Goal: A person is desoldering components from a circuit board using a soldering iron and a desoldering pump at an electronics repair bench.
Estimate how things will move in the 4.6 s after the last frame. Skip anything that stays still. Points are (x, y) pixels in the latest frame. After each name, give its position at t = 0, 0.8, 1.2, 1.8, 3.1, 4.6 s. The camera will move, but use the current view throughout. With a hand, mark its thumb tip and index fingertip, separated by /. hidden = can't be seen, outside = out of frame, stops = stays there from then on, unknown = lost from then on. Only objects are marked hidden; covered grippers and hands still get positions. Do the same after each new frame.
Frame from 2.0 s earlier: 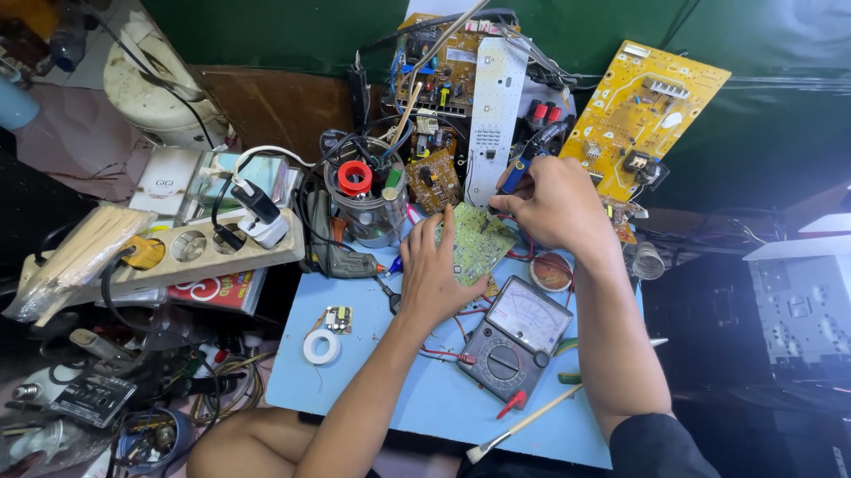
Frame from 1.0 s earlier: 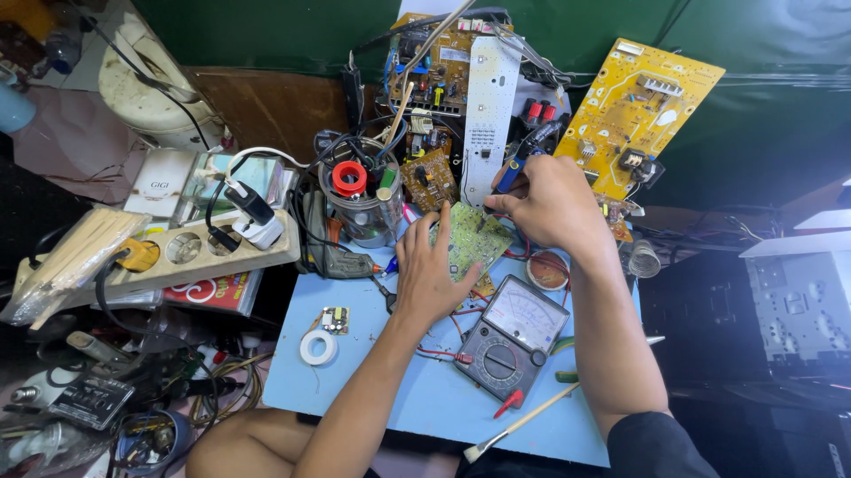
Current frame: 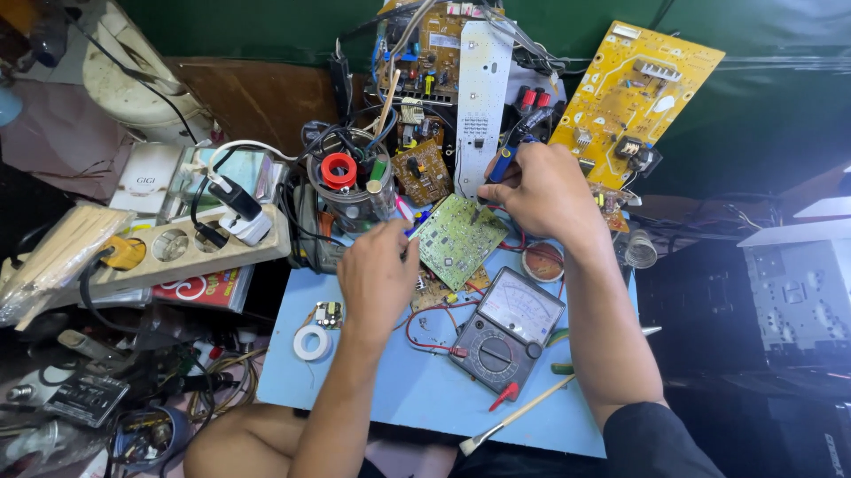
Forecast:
blue and yellow desoldering pump: (418, 219) hidden hidden hidden (380, 207) (439, 185)
left hand: (415, 243)/(414, 231) (410, 237)/(416, 223) (418, 226)/(428, 231) (418, 220)/(423, 218) (422, 201)/(422, 200) (456, 190)/(408, 138)

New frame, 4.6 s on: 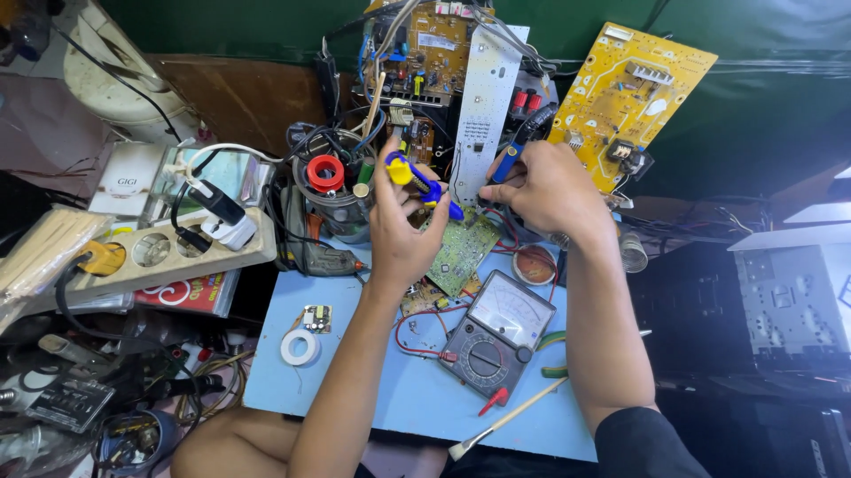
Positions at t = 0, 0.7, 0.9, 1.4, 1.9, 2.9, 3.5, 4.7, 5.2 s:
blue-handled soldering iron: (507, 162) (507, 163) (506, 163) (507, 164) (508, 163) (516, 163) (521, 161) stops
blue and yellow desoldering pump: (428, 189) (402, 192) (408, 194) (416, 200) (421, 198) (440, 196) (470, 187) (460, 189) (457, 188)
left hand: (445, 195)/(395, 141) (406, 192)/(425, 197) (377, 190)/(420, 196) (375, 189)/(420, 203) (385, 188)/(424, 197) (433, 195)/(457, 194) (475, 195)/(491, 189) (481, 204)/(473, 183) (479, 200)/(466, 163)

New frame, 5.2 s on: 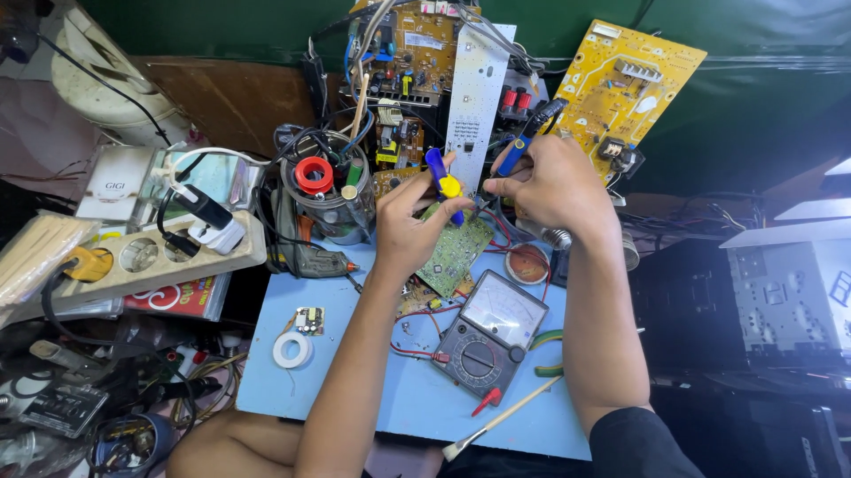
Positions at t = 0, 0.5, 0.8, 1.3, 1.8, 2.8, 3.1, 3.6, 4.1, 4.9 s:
blue and yellow desoldering pump: (447, 189) (454, 191) (458, 189) (442, 191) (455, 203) (425, 193) (431, 210) (429, 209) (418, 218) (415, 217)
left hand: (469, 200)/(455, 163) (474, 201)/(463, 165) (480, 208)/(468, 160) (452, 181)/(427, 146) (436, 177)/(442, 162) (449, 216)/(451, 185) (454, 230)/(460, 200) (443, 237)/(461, 198) (436, 194)/(431, 157) (423, 186)/(392, 141)

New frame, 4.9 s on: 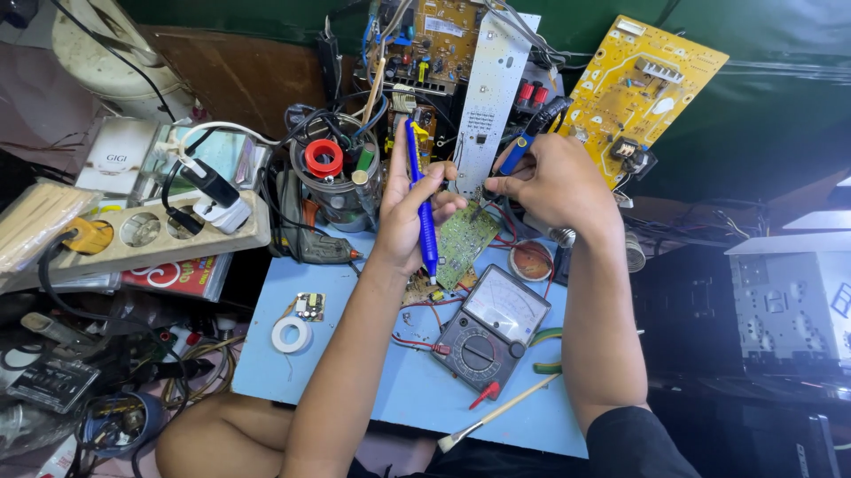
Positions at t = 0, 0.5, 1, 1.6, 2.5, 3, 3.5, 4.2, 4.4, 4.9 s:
blue-handled soldering iron: (515, 154) (513, 153) (514, 152) (512, 152) (513, 151) (513, 149) (522, 146) (583, 189) (611, 192) (650, 207)
blue and yellow desoldering pump: (423, 203) (427, 213) (433, 211) (426, 216) (437, 201) (434, 204) (412, 219) (413, 228) stops
left hand: (433, 171)/(403, 125) (390, 154)/(416, 130) (413, 157)/(427, 156) (382, 150)/(410, 196) (429, 155)/(412, 157) (399, 139)/(416, 145) (389, 155)/(424, 160) (392, 176)/(428, 183) stops
right hand: (493, 187)/(503, 173) (492, 188)/(503, 176) (495, 184)/(503, 174) (489, 186)/(498, 176) (488, 184)/(499, 172) (489, 181)/(498, 171) (501, 178)/(512, 169) (557, 207)/(563, 201) (589, 209)/(595, 211) (637, 220)/(641, 221)

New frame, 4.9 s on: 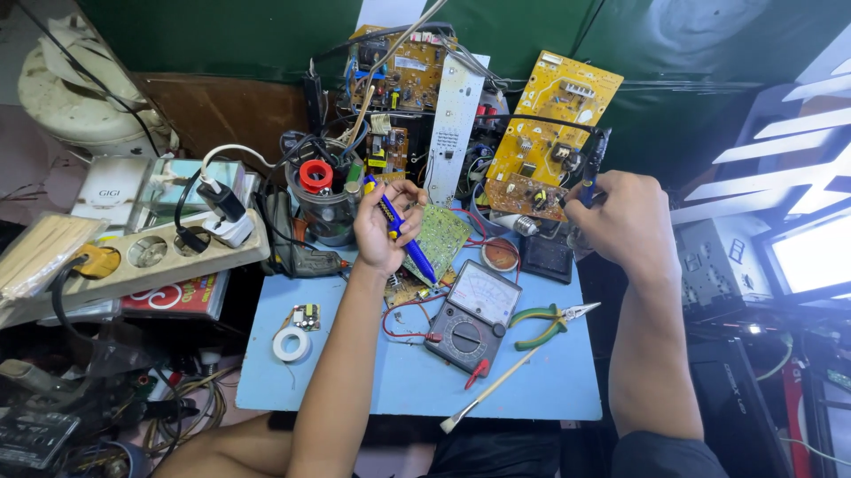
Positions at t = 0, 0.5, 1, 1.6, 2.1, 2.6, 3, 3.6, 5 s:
blue-handled soldering iron: (588, 190) (591, 215) (586, 225) (582, 223) (578, 221) (578, 218) (587, 222) (608, 244) (600, 230)
blue and yellow desoldering pump: (402, 235) (400, 231) (414, 202) (411, 165) (419, 122) (422, 91) (427, 87) (410, 170) (405, 173)
left hand: (381, 183)/(410, 190) (385, 187)/(410, 189) (428, 150)/(428, 138) (432, 112)/(419, 103) (438, 54)/(435, 47) (455, 22)/(446, 16) (453, 15)/(454, 17) (435, 111)/(433, 119) (459, 171)/(457, 165)
right hand: (580, 200)/(583, 201) (575, 225)/(576, 218) (570, 234)/(566, 223) (571, 234)/(568, 222) (570, 233)/(575, 225) (565, 228)/(579, 225) (568, 227)/(592, 243) (594, 238)/(597, 232) (582, 224)/(592, 218)

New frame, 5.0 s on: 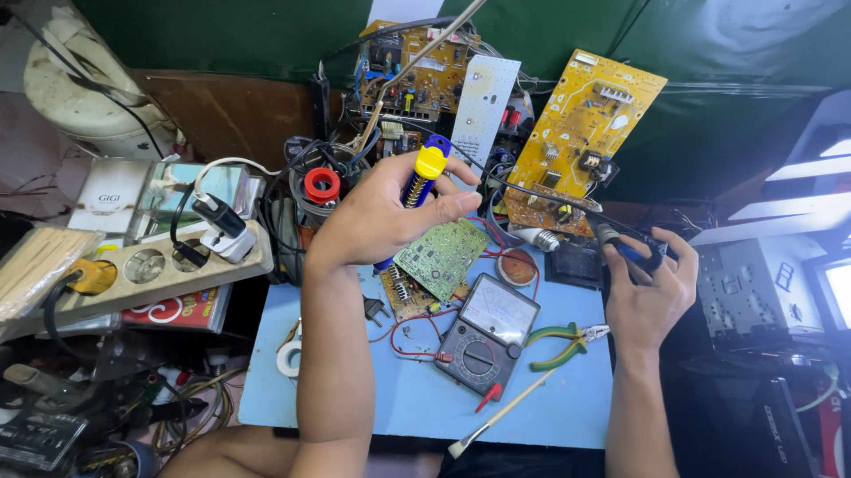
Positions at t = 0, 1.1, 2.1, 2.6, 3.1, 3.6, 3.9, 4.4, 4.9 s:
blue-handled soldering iron: (630, 254) (600, 248) (600, 248) (600, 248) hidden hidden hidden hidden hidden
blue and yellow desoldering pump: (414, 197) (368, 229) (378, 191) (427, 179) (441, 155) (467, 181) (455, 146) stops
thin metal wire: hidden hidden hidden hidden (513, 251) (501, 187) (518, 185) (510, 177) (510, 173)
left hand: (475, 198)/(472, 187) (381, 246)/(387, 208) (379, 176)/(349, 111) (411, 119)/(423, 76) (468, 173)/(444, 112) (481, 201)/(480, 157) (466, 145)/(447, 115) (455, 134)/(438, 111) (459, 134)/(439, 112)
right hand: (610, 244)/(622, 238) (490, 301)/(490, 283) (366, 341)/(362, 339) (421, 305)/(399, 311) (529, 244)/(521, 243) (524, 197)/(509, 189) (542, 180)/(534, 171) (525, 180)/(523, 176) (520, 177)/(519, 170)

